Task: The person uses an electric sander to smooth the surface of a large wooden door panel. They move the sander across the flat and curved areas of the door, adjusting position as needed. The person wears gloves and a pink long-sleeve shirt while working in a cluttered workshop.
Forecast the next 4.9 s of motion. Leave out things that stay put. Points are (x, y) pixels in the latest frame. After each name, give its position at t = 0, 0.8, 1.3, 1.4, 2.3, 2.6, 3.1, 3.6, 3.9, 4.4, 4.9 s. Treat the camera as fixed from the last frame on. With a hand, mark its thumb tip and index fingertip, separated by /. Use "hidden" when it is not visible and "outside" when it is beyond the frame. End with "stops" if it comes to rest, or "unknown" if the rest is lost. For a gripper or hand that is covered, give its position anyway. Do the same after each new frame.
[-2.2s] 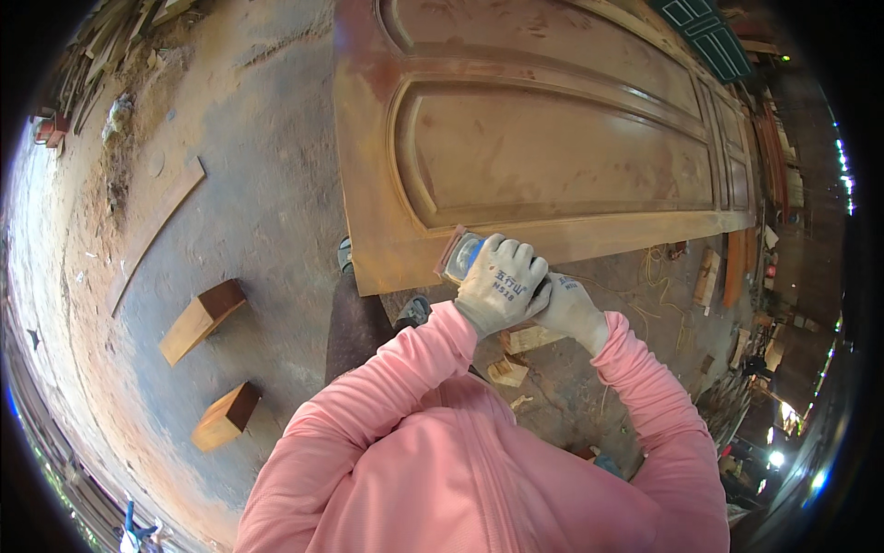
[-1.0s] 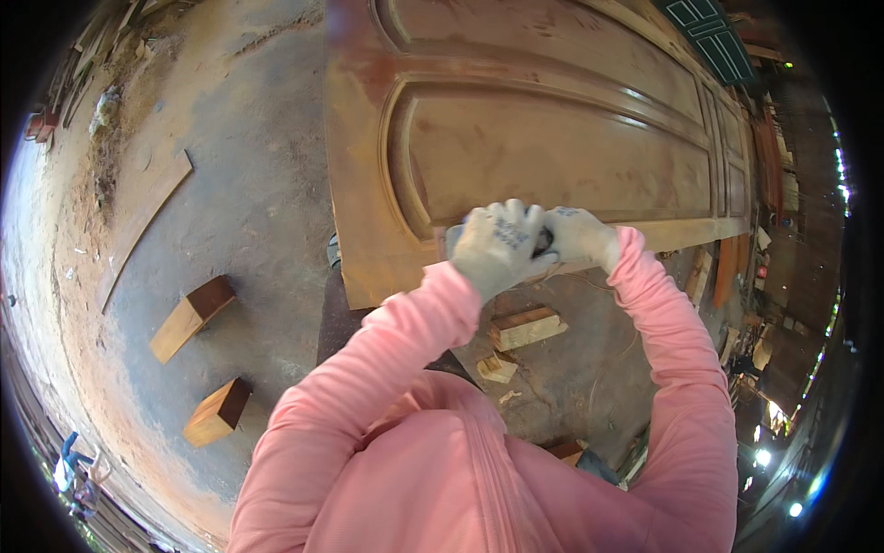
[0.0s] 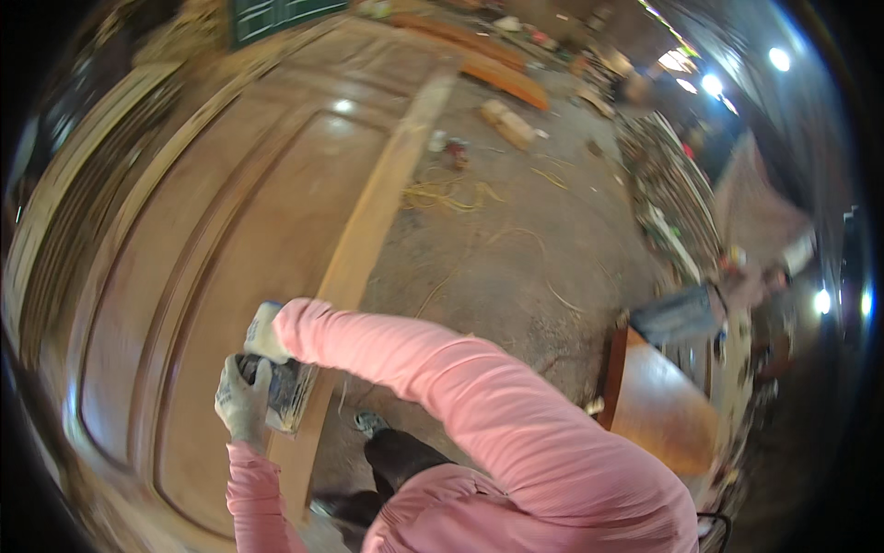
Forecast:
blue and grey electric sander: (276, 384) (274, 502) (286, 543) (286, 544) (216, 505) (214, 509) (236, 516) stops
left hand: (264, 366)/(242, 360) (291, 504)/(262, 490) (262, 537)/(241, 539) (254, 539)/(232, 544) (191, 506)/(165, 497) (192, 510)/(166, 502) (207, 515)/(182, 509) stops
right hand: (270, 353)/(261, 349) (283, 491)/(273, 483) (300, 551)/(264, 526) outside/(257, 530) (208, 489)/(203, 492) (210, 494)/(205, 499) (229, 503)/(224, 507) (230, 492)/(225, 496) (230, 502)/(220, 499) (226, 500)/(215, 499) (221, 502)/(211, 500)

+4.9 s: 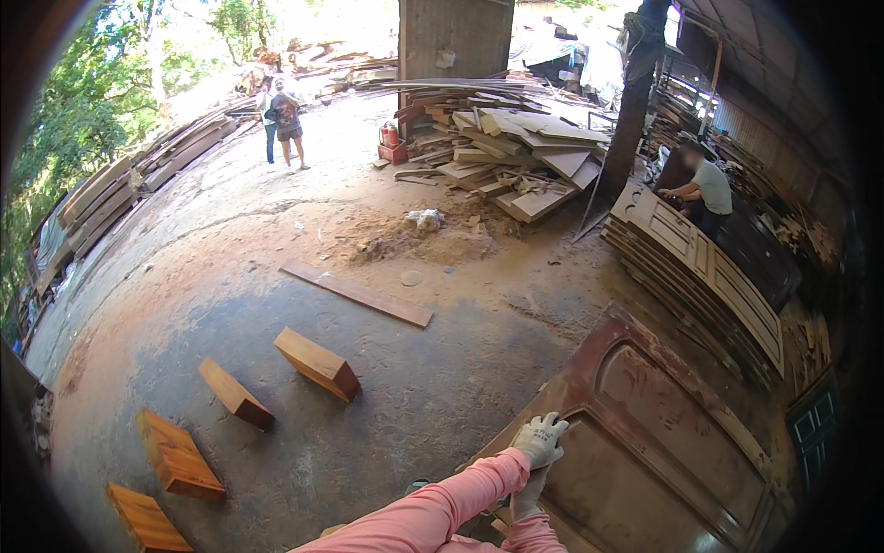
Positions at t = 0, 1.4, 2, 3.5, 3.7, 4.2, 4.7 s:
blue and grey electric sander: (533, 463) (552, 434) (509, 466) (555, 397) (513, 446) (542, 409) (571, 379)
left hand: (557, 450)/(564, 424) (576, 426)/(585, 406) (535, 459)/(547, 437) (586, 386)/(585, 382) (532, 455)/(528, 449) (566, 413)/(561, 409) (602, 375)/(597, 372)
right hand: (544, 459)/(541, 444) (561, 439)/(561, 424) (516, 464)/(522, 454) (544, 385)/(563, 394) (489, 451)/(510, 456) (517, 418)/(539, 422) (559, 382)/(570, 386)

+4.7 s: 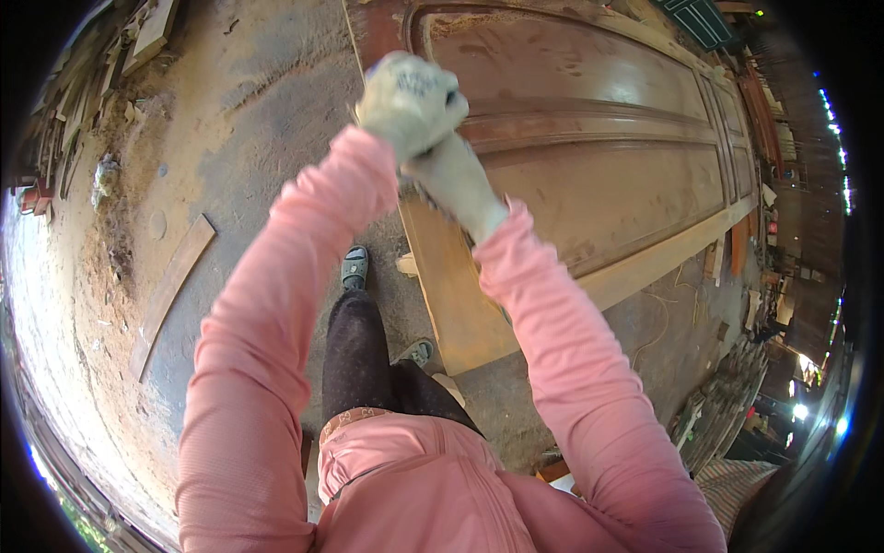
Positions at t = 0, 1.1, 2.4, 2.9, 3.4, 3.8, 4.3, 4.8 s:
blue and grey electric sander: (412, 138) (442, 121) (407, 125) (433, 211) (447, 265) (427, 167) (413, 79) (438, 271)
left hand: (456, 99)/(439, 97) (486, 77)/(470, 77) (441, 68)/(429, 67) (474, 164)/(461, 162) (489, 230)/(475, 224) (464, 114)/(452, 110) (450, 30)/(434, 30) (479, 234)/(468, 230)
right hand: (401, 159)/(416, 139) (429, 133)/(442, 120) (389, 129)/(415, 107) (418, 222)/(433, 196) (434, 273)/(447, 250) (409, 166)/(432, 143) (395, 73)/(422, 65) (430, 278)/(443, 254)

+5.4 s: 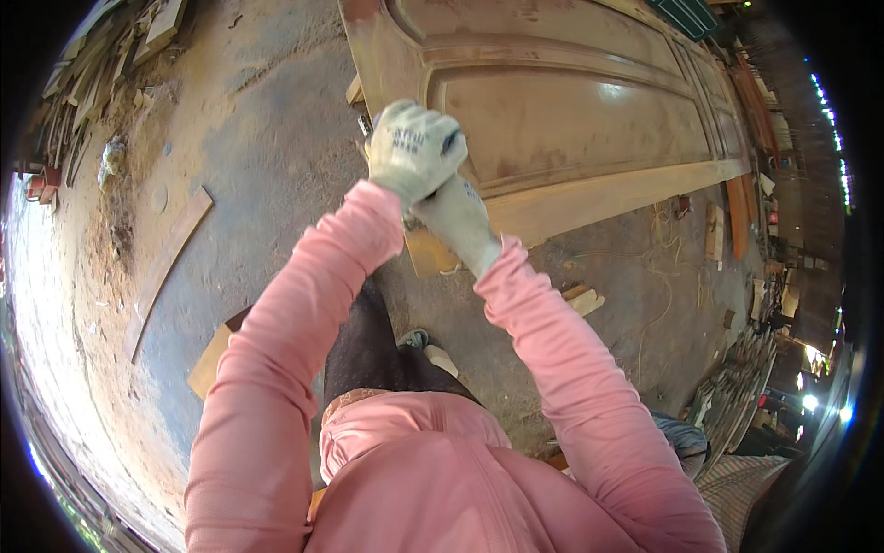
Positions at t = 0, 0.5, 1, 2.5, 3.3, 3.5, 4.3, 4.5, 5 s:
blue and grey electric sander: (416, 182) (440, 204) (400, 84) (451, 225) (418, 173) (442, 227) (390, 29) (413, 89) (426, 77)
left hand: (457, 132)/(445, 131) (485, 177)/(474, 179) (428, 35)/(418, 38) (507, 229)/(499, 223) (463, 149)/(453, 144) (502, 232)/(495, 222) outside (453, 52)/(445, 54) (470, 50)/(463, 48)
right hand: (399, 186)/(420, 165) (435, 235)/(447, 199) (387, 88)/(407, 80) (456, 290)/(457, 254) (423, 223)/(427, 185) (447, 288)/(448, 248) (376, 36)/(394, 30) (411, 120)/(418, 102) (424, 106)/(432, 93)

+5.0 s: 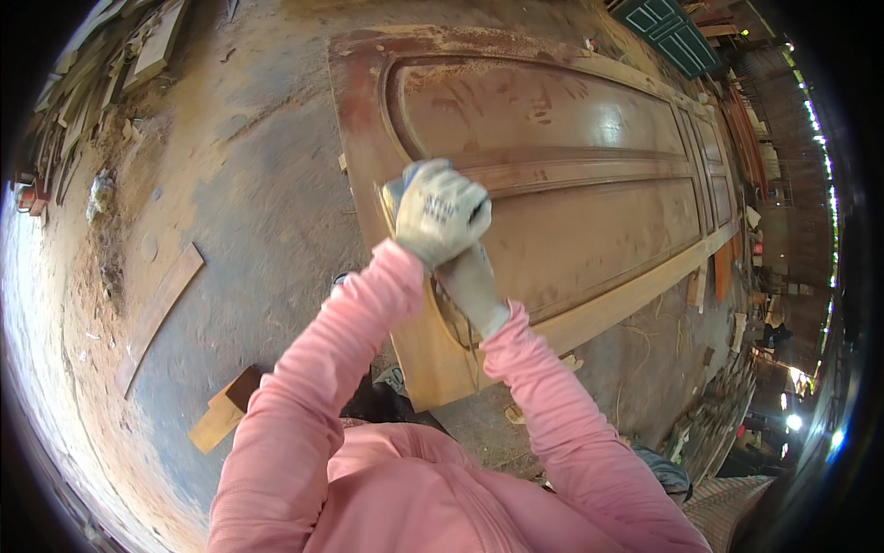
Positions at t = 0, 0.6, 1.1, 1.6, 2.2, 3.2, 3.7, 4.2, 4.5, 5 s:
blue and grey electric sander: (430, 224) (422, 142) (428, 152) (425, 143) (444, 226) (463, 241) (469, 224) (475, 232) (474, 217) (495, 199)
left hand: (479, 204)/(472, 200) (468, 114)/(459, 115) (474, 115)/(464, 116) (471, 108)/(461, 108) (498, 229)/(489, 226) (524, 243)/(512, 239) (528, 226)/(514, 223) (534, 231)/(522, 225) (532, 222)/(521, 218) (545, 216)/(539, 191)
right hand: (425, 251)/(433, 231) (411, 169)/(423, 161) (420, 159)/(434, 150) (416, 164)/(431, 155) (448, 292)/(455, 262) (472, 285)/(476, 254) (486, 292)/(490, 255) (486, 279)/(490, 246) (491, 278)/(496, 243) (536, 227)/(541, 215)

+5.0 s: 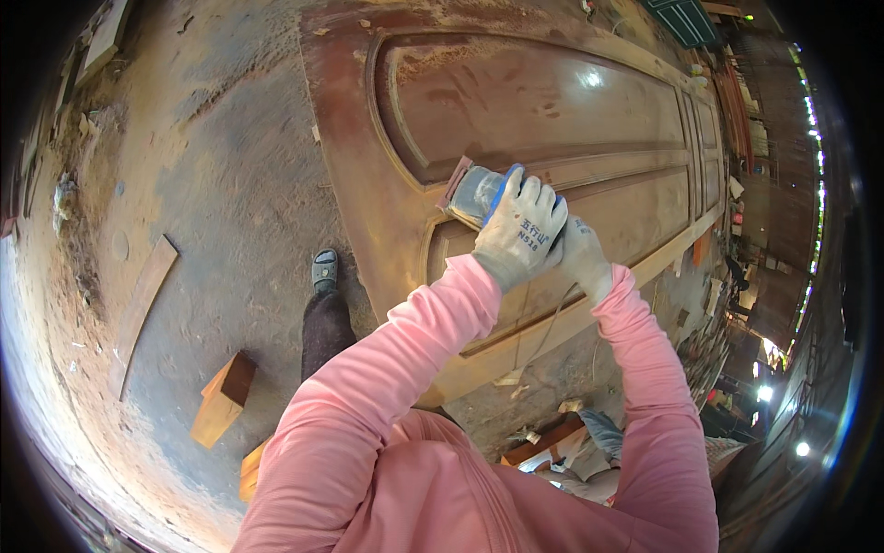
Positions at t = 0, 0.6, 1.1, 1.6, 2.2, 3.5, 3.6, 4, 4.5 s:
blue and grey electric sander: (497, 207) (471, 218) (480, 219) (470, 217) (480, 208) (474, 220) (455, 231) (386, 263) (370, 158)
left hand: (553, 239)/(549, 213) (522, 234)/(525, 198) (522, 237)/(526, 197) (513, 223)/(514, 195) (521, 223)/(524, 187) (516, 242)/(518, 207) (496, 261)/(501, 225) (426, 252)/(414, 242) (401, 106)/(388, 97)
right hand: (537, 236)/(543, 221) (521, 231)/(526, 215) (519, 228)/(521, 210) (514, 232)/(515, 209) (519, 221)/(526, 203) (511, 244)/(521, 220) (490, 263)/(503, 238) (381, 298)/(397, 267) (349, 167)/(387, 135)

